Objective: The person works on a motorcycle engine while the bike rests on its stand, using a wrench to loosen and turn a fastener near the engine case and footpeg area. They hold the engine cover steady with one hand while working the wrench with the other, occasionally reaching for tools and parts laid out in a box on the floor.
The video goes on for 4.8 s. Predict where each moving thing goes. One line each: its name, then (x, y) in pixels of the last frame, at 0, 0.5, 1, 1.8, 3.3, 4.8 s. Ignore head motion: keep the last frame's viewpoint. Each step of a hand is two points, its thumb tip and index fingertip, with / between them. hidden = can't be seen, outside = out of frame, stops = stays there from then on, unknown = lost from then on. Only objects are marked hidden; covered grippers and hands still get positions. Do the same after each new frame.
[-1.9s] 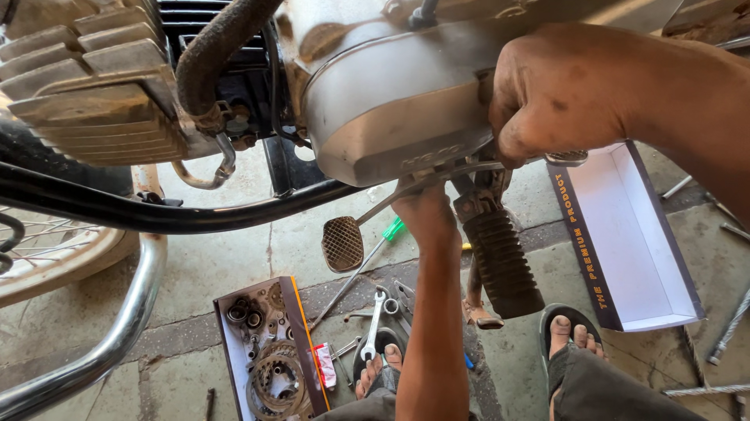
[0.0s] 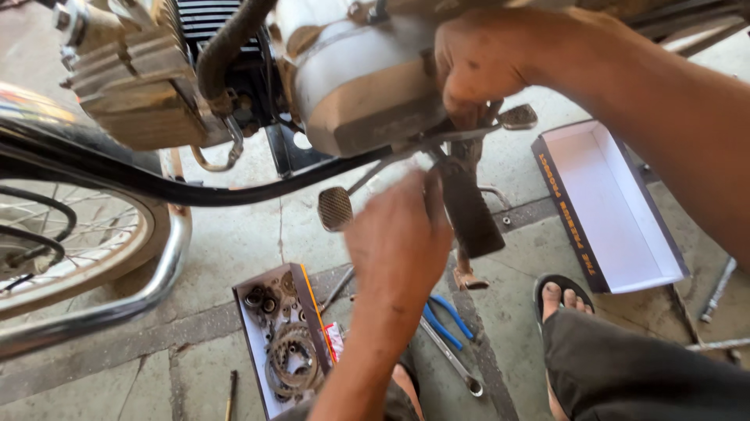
small silver open-end wrench: (375, 300) (375, 300) (376, 291) (432, 208) (430, 192) hidden
left hand: (431, 193)/(422, 199) (414, 102)/(411, 49) (447, 86)/(413, 21) (435, 95)/(393, 20) (435, 97)/(391, 20) (440, 98)/(393, 24)
right hand: (461, 109)/(458, 109) (476, 270)/(480, 258) (365, 316)/(380, 304) (435, 246)/(438, 221) (432, 209)/(435, 185) (385, 162)/(393, 154)

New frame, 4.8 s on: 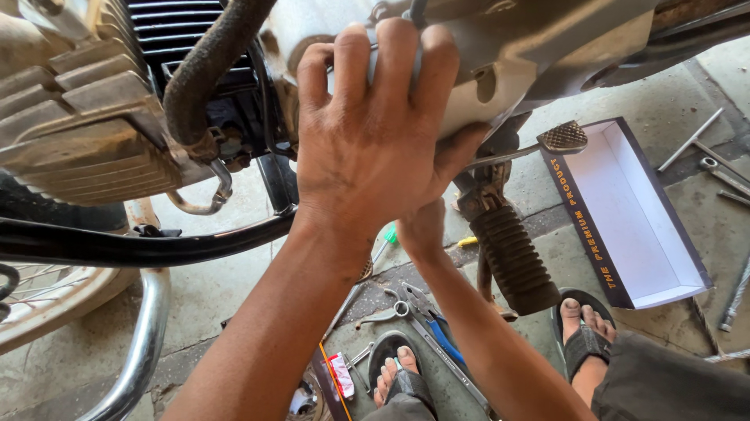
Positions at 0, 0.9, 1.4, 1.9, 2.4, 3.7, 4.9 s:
left hand: (482, 123)/(435, 35) (477, 119)/(435, 33) (476, 119)/(435, 34) (500, 216)/(439, 210) (437, 176)/(435, 177) (437, 169)/(438, 173) (437, 172)/(435, 161)
right hand: (394, 181)/(401, 171) (438, 266)/(433, 260) (478, 289)/(462, 291) (478, 92)/(477, 117) (408, 18)/(483, 111) (427, 30)/(488, 102) (423, 35)/(466, 95)

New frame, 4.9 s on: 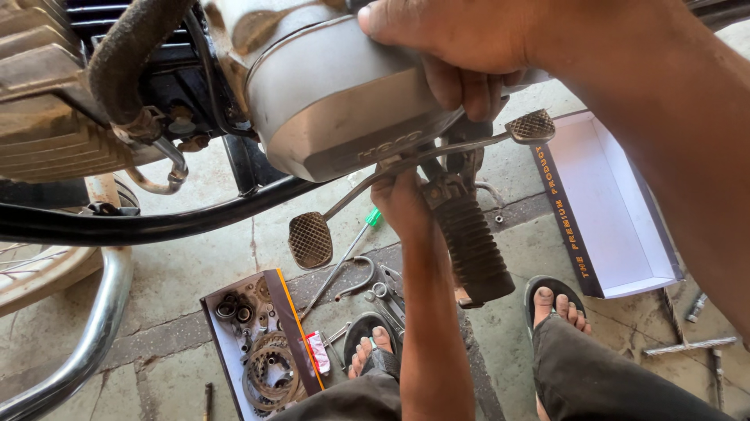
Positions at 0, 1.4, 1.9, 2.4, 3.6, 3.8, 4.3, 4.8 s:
small silver open-end wrench: hidden hidden (379, 302) (378, 317) (424, 190) (423, 185) (423, 193) (424, 191)
right hand: (376, 14)/(423, 79) (381, 345)/(400, 336) (375, 323)/(389, 299) (395, 326)/(398, 320) (422, 213)/(428, 193) (420, 204)/(427, 183) (424, 216)/(430, 190) (423, 215)/(428, 190)

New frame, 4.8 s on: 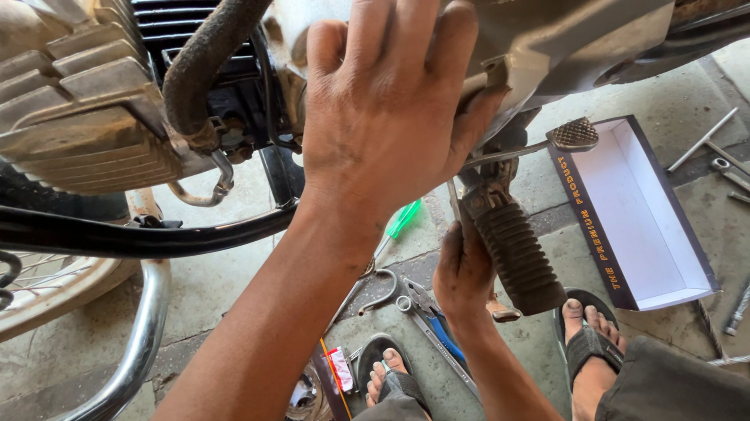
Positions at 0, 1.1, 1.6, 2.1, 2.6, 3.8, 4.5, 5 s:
small silver open-end wrench: (455, 202) (456, 206) (438, 236) (424, 260) (421, 277) (459, 216) (457, 210) hidden
left hand: (479, 94)/(447, 29) (483, 98)/(445, 33) (477, 102)/(454, 11) (471, 103)/(455, 18) (467, 99)/(441, 31) (471, 96)/(437, 38) (468, 102)/(434, 40) (461, 104)/(440, 23)
right hand: (455, 227)/(459, 201) (457, 220)/(459, 199) (429, 190)/(427, 178) (434, 278)/(417, 267) (440, 285)/(424, 276) (468, 253)/(472, 233) (459, 234)/(465, 218) (431, 201)/(430, 189)

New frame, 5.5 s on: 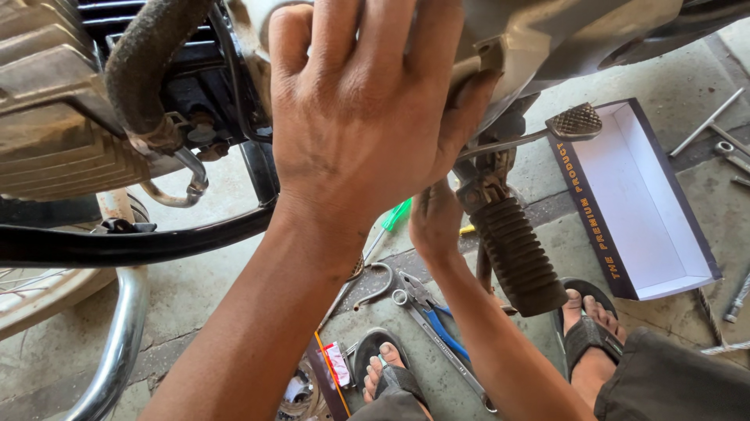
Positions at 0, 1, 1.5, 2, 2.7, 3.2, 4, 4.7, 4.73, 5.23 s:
left hand: (458, 87)/outside (457, 87)/(428, 6) (452, 90)/(425, 16) (460, 83)/(424, 21) (463, 78)/(422, 21) (463, 78)/(423, 18) (457, 83)/(424, 21) (463, 81)/(426, 21) (463, 81)/(426, 20) (468, 77)/(436, 4)
right hand: (422, 177)/(419, 167) (448, 227)/(440, 209) (435, 199)/(429, 175) (431, 195)/(426, 178) (430, 190)/(426, 170) (433, 198)/(434, 170) (434, 193)/(432, 163) (428, 189)/(423, 172) (427, 188)/(421, 174) (437, 226)/(431, 205)

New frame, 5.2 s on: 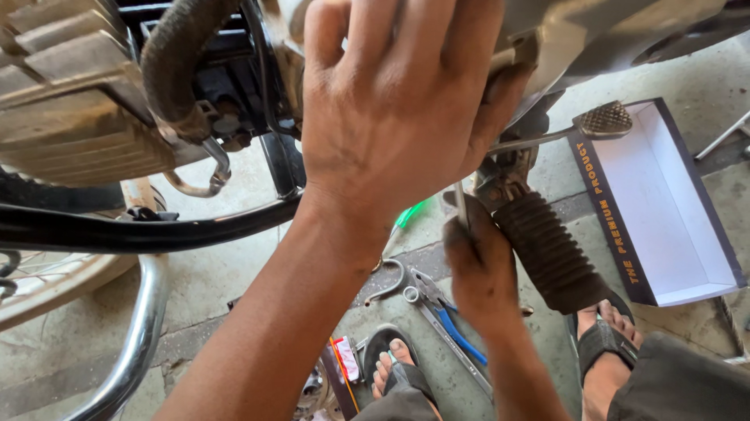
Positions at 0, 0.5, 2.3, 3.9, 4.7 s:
small silver open-end wrench: (462, 208) (419, 288) (434, 333) (434, 333) hidden
left hand: (497, 71)/outside (510, 69)/(454, 7) (374, 117)/(349, 73) (442, 170)/(438, 171) (444, 169)/(445, 176)
right hand: (454, 224)/(448, 202) (426, 306)/(429, 303) (737, 316)/(726, 297) (507, 156)/(552, 93) (500, 147)/(528, 128)

